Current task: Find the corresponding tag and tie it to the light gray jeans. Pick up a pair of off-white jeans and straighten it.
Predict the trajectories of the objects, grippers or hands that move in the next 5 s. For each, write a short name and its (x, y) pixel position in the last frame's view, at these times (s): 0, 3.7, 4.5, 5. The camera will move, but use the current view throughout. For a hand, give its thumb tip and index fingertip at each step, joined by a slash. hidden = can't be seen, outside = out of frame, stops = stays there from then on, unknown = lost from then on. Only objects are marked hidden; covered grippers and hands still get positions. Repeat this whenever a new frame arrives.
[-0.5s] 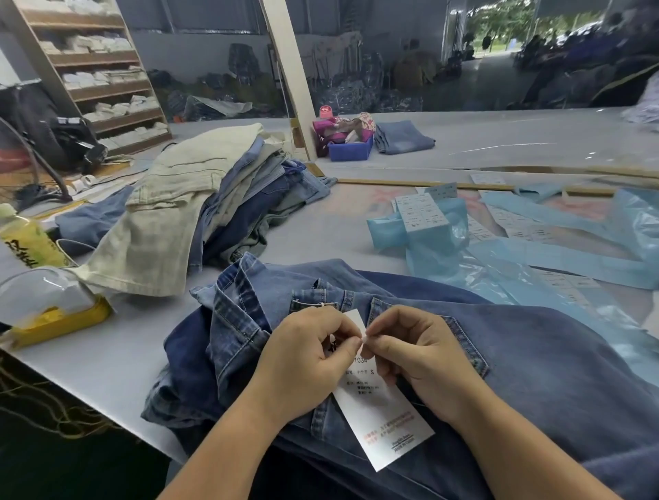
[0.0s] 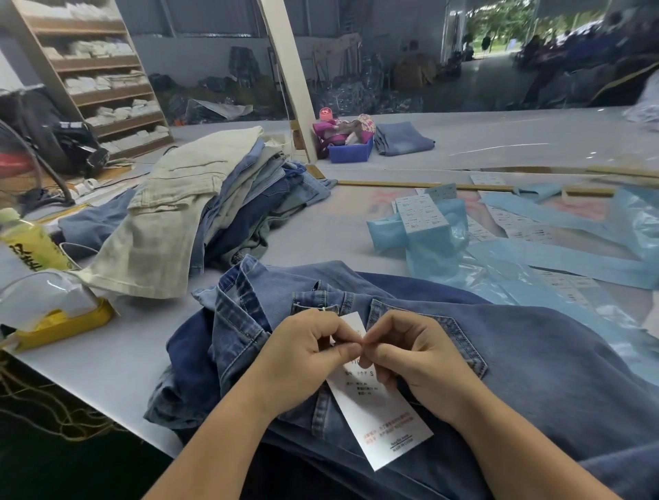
white paper hang tag: (379, 407) (404, 370) stops
off-white jeans: (170, 204) hidden (530, 319) (577, 328)

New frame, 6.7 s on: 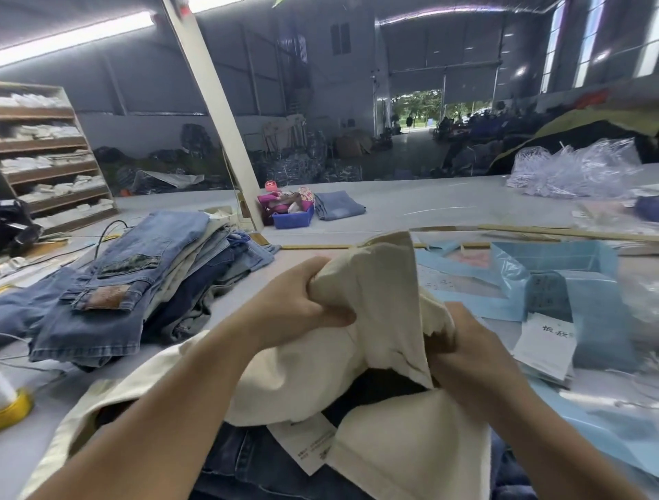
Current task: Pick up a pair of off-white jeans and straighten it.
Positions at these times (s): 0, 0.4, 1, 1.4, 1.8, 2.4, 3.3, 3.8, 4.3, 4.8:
off-white jeans: (366, 340) (382, 343) (372, 343) (381, 313) (348, 320) (327, 314) (363, 342) (351, 353) (341, 370) (341, 381)
left hand: (356, 321)/(356, 280) (383, 281)/(374, 281) (369, 271)/(352, 253) (414, 404)/(367, 301) (341, 325)/(346, 290) (266, 220)/(278, 220) (324, 398)/(322, 326) (276, 285)/(280, 266) (295, 363)/(305, 363) (266, 368)/(283, 324)
right hand: (411, 343)/(418, 325) (449, 315)/(438, 310) (400, 332)/(436, 342) (389, 274)/(384, 284) (372, 321)/(358, 283) (402, 362)/(389, 336) (454, 334)/(447, 293) (414, 416)/(424, 355) (450, 370)/(445, 345) (517, 395)/(510, 361)

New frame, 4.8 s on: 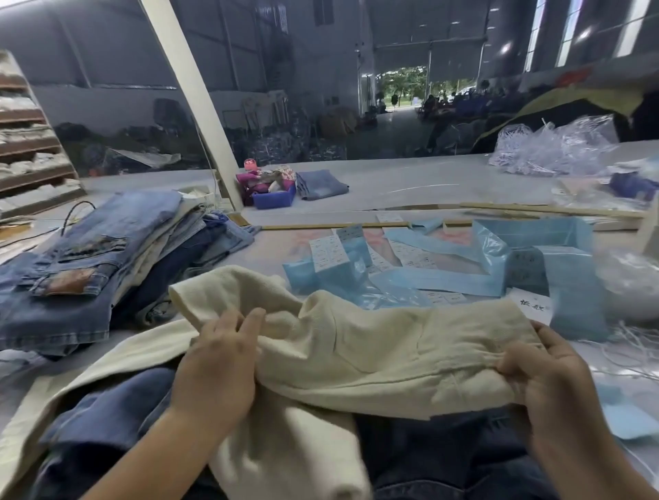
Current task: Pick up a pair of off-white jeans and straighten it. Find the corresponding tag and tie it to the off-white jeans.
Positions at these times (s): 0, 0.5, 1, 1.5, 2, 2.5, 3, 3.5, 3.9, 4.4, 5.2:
off-white jeans: (319, 361) (303, 366) (272, 366) (274, 363) (268, 366) (265, 366) (269, 364) (274, 364) (244, 345) stops
blue sticker backing strip: (417, 296) (417, 296) (417, 296) (417, 296) (417, 296) (417, 296) (417, 296) (417, 296) (417, 296) (375, 283) (399, 303)
left hand: (240, 351)/(258, 305) (269, 361)/(294, 320) (406, 350)/(409, 365) (376, 400)/(391, 391) (374, 404)/(367, 369) (406, 372)/(411, 369) (398, 399)/(420, 399) (403, 402)/(426, 409) (390, 301)/(385, 299) (364, 272)/(362, 268) (395, 312)/(392, 303)
right hand: (494, 368)/(489, 335) (446, 396)/(434, 346) (415, 378)/(411, 362) (463, 389)/(469, 356) (417, 386)/(403, 375) (422, 400)/(394, 384) (417, 378)/(402, 382) (420, 380)/(407, 388) (436, 241)/(438, 239) (381, 292)/(377, 290) (410, 298)/(412, 290)

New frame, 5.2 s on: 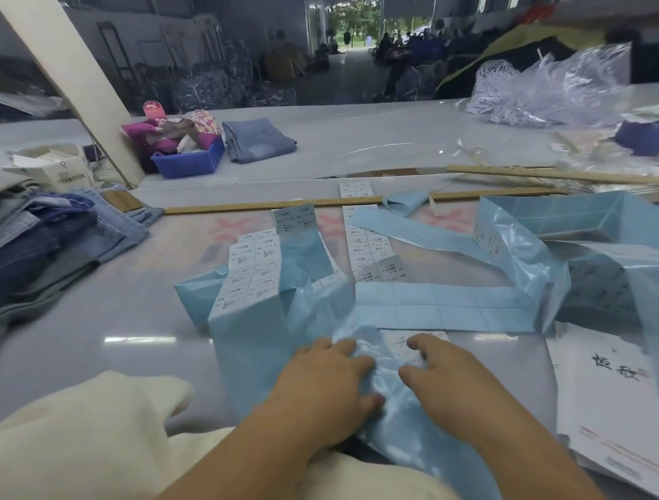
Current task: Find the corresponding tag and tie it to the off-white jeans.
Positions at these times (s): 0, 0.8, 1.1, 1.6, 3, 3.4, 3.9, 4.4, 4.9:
blue sticker backing strip: (391, 387) (396, 398) (402, 401) (408, 406) (381, 372) stops
small white sticker label: (396, 345) (396, 345) (396, 356) (416, 357) (655, 427) outside (645, 418) outside hidden
white paper hang tag: (610, 402) (610, 402) (610, 402) (610, 402) (610, 402) (610, 402) (610, 402) (640, 404) outside
left hand: (379, 389)/(371, 357) (394, 363)/(376, 348) (385, 346)/(393, 322) (389, 328)/(393, 332) (624, 390)/(622, 389) (643, 402)/(630, 372) (612, 404)/(552, 383) outside/(630, 408) (634, 417)/(650, 438)
right hand: (405, 360)/(404, 335) (415, 355)/(428, 299) (404, 337)/(424, 297) (440, 339)/(442, 317) outside outside outside outside outside

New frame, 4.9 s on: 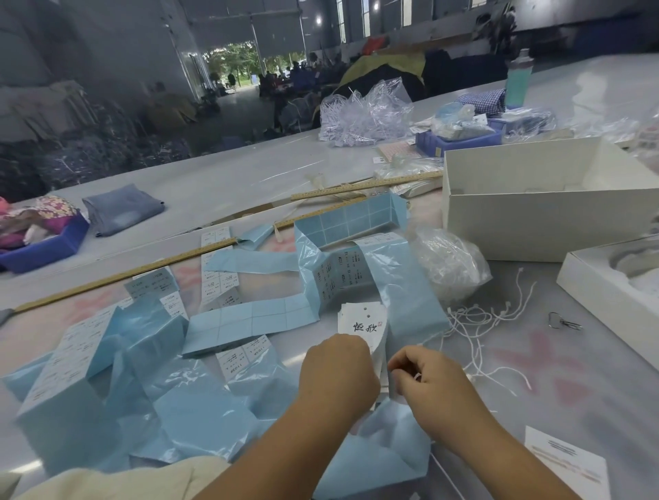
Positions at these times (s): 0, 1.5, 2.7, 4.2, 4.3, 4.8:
off-white jeans: (134, 483) (134, 483) (134, 483) (134, 483) (134, 483) outside
white paper hang tag: (364, 340) hidden hidden outside outside outside
white tag string: (412, 377) hidden hidden outside outside outside
left hand: (355, 358)/(354, 368) outside unknown

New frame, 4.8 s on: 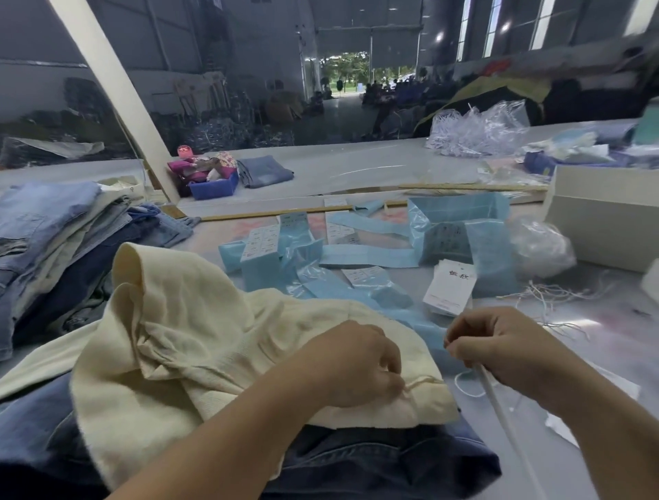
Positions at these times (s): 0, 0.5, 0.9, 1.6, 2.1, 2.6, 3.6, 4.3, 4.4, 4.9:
off-white jeans: (232, 356) (247, 360) (247, 360) (240, 359) (240, 364) (240, 358) stops
white paper hang tag: (507, 423) (508, 472) (504, 465) hidden hidden (484, 415) (479, 409) (458, 386) (474, 395) (472, 397)
white tag string: (453, 342) (421, 383) (417, 370) (398, 353) (401, 358) (408, 342) (445, 349) (418, 340) (418, 335) (424, 332)
left hand: (408, 376)/(401, 371) (410, 354)/(412, 356) (410, 348)/(406, 359) (393, 358)/(410, 349) (396, 356)/(410, 357) (390, 323)/(397, 314) (445, 341)/(462, 346) (403, 293)/(411, 305) (413, 290)/(419, 304) (410, 317)/(435, 309)
right hand: (449, 354)/(445, 358) (421, 384)/(419, 393) (415, 366)/(422, 382) (399, 347)/(397, 356) (408, 358)/(410, 365) (457, 333)/(433, 326) (442, 325)/(443, 301) (442, 320)/(439, 311) (437, 318)/(433, 309) (434, 320)/(427, 312)

